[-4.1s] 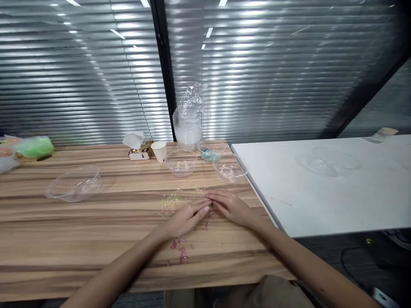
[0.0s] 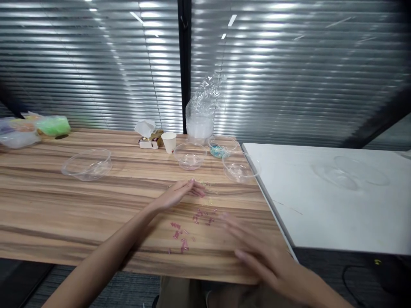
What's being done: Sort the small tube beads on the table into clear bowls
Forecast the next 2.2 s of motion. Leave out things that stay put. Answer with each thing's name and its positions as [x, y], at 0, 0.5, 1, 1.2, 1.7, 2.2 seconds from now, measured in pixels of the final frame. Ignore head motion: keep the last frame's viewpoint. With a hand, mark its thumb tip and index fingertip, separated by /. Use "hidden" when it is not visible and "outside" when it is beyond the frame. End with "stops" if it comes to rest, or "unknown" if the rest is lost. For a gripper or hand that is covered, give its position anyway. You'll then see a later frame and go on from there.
clear plastic bowl: [241, 167] [241, 167] [241, 167] [241, 167] [241, 167] [239, 177]
bright pink tube beads: [187, 231] [187, 231] [182, 236] [180, 237] [186, 233] [181, 248]
yellow-green tube beads: [203, 188] [182, 194] stops
left hand: [197, 180]/[206, 190] [183, 164]/[194, 172] [176, 166]/[188, 171] [169, 196]/[176, 192] [168, 223]/[177, 207] [189, 259]/[205, 231]

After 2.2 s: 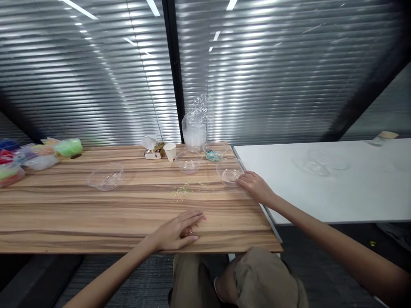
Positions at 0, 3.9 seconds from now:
clear plastic bowl: [230, 174] [1, 202]
clear plastic bowl: [107, 177] [127, 175]
bright pink tube beads: [189, 232] [1, 210]
left hand: [196, 239]/[206, 218] [130, 183]/[132, 183]
right hand: [241, 182]/[238, 186] [249, 247]/[240, 221]

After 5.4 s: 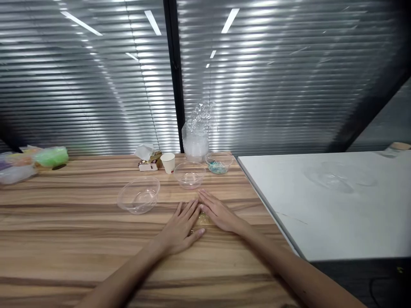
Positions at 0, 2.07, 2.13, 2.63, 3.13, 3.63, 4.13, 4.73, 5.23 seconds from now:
clear plastic bowl: [190, 175] hidden outside outside [53, 195] [190, 167] [192, 172] stops
yellow-green tube beads: [201, 217] [196, 214] [196, 214] [196, 214] [196, 214] [196, 214] [197, 212] [197, 205] [201, 210]
right hand: [200, 207]/[197, 194] [206, 214]/[199, 200] [206, 214]/[200, 199] [206, 213]/[200, 199] [205, 212]/[197, 200] [219, 194]/[213, 186] [205, 205]/[201, 194] [203, 202]/[198, 190] [202, 197]/[200, 188]

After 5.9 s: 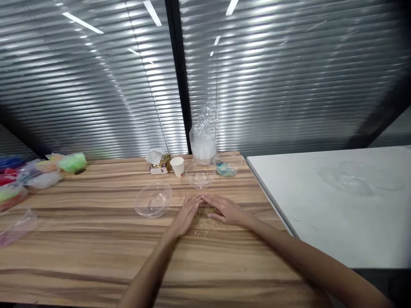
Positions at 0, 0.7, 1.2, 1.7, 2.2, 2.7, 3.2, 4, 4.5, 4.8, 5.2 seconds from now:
yellow-green tube beads: [205, 222] [202, 223] [202, 223] [202, 222] [200, 222] [202, 223] [201, 218] [202, 216] [203, 219] [206, 218] [212, 216]
left hand: [199, 205]/[206, 198] [194, 206]/[194, 195] [199, 214]/[201, 205] [202, 220]/[205, 204] [198, 223]/[196, 222] [197, 236]/[195, 232] [205, 241]/[205, 233] [206, 229]/[203, 222] [205, 226]/[204, 225] [195, 238]/[196, 238] [242, 266]/[243, 267]
right hand: [208, 216]/[201, 196] [210, 223]/[202, 208] [210, 218]/[201, 216] [211, 221]/[202, 224] [210, 234]/[198, 230] [210, 233]/[201, 232] [209, 233]/[202, 232] [209, 224]/[204, 225] [211, 219]/[206, 221] [216, 215]/[211, 218] [227, 220]/[220, 222]

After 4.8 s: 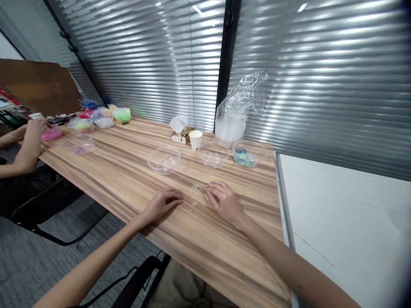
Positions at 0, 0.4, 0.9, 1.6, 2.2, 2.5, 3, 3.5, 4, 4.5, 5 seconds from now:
yellow-green tube beads: [199, 191] [205, 191] [207, 186] stops
left hand: [183, 201]/[185, 202] [211, 240]/[213, 242] [196, 204]/[202, 194] [197, 208]/[205, 201] [195, 202]/[200, 197] [199, 209]/[208, 197] [201, 212]/[211, 198] [200, 219]/[210, 201] [194, 212]/[198, 190] [203, 221]/[211, 200] [215, 262]/[226, 228]
right hand: [210, 192]/[204, 193] [218, 201]/[211, 199] [211, 212]/[202, 209] [211, 214]/[202, 211] [213, 206]/[206, 204] [211, 210]/[203, 206] [211, 209]/[204, 205] [213, 205]/[207, 203] [214, 205]/[207, 204] [214, 205]/[207, 204] [218, 196]/[211, 195]

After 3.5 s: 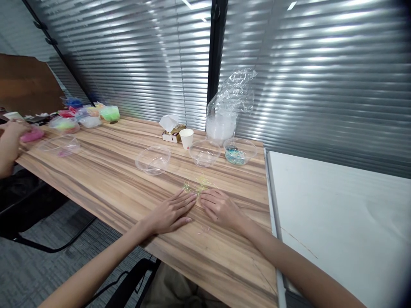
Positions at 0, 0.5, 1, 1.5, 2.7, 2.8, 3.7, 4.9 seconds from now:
left hand: [191, 221]/[200, 202] [184, 214]/[188, 191] [193, 222]/[201, 200] [205, 264]/[216, 228] [194, 185]/[194, 187] [194, 184]/[194, 188] [206, 211]/[211, 206] [204, 208]/[210, 200]
right hand: [204, 205]/[198, 204] [204, 205]/[198, 204] [205, 205]/[198, 204] [209, 196]/[202, 195] [212, 191]/[205, 189] [212, 191]/[206, 189] [209, 198]/[207, 199] [211, 193]/[209, 195]

